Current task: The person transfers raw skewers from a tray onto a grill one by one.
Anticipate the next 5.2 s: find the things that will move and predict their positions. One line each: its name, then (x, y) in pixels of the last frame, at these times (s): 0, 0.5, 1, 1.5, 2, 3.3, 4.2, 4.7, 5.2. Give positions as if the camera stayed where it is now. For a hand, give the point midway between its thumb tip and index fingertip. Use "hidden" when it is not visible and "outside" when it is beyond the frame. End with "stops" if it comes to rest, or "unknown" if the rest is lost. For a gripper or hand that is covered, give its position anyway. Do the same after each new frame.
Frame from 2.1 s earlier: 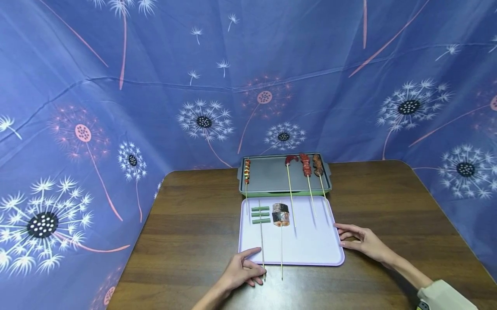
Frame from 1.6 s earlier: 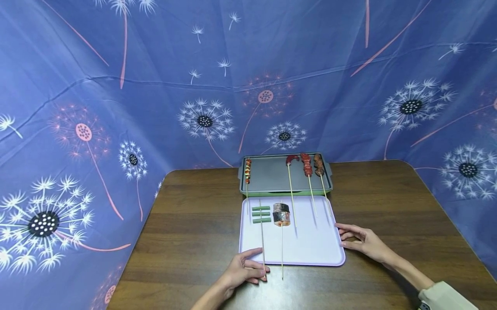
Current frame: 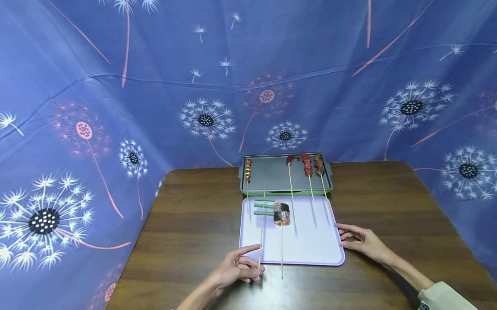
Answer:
green vegetable skewer: (264, 210) (264, 196) (263, 180) (264, 168) (260, 167) stops
left hand: (264, 262) (267, 243) (267, 220) (269, 202) (268, 197) (265, 202) (266, 225) (277, 252) (283, 260)

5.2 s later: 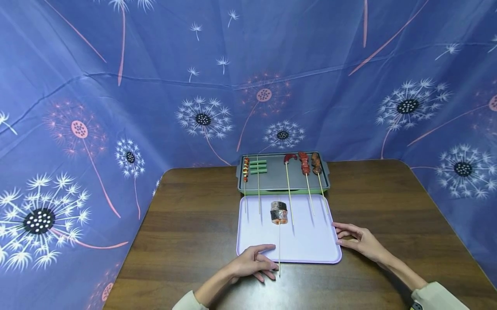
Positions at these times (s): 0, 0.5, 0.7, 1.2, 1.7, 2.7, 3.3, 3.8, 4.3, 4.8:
silver-skinned fish skewer: (279, 215) (279, 216) (279, 216) (279, 216) (279, 216) (278, 210) (278, 202) (274, 188) (274, 179) (279, 173)
left hand: (280, 259) (287, 262) (287, 262) (288, 263) (287, 262) (283, 264) (284, 255) (282, 236) (282, 219) (288, 207)

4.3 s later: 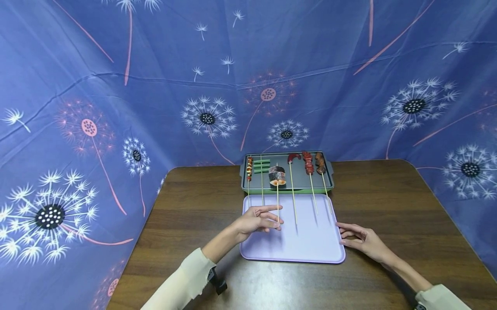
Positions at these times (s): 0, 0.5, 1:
left hand: (286, 218) (292, 207) (290, 199)

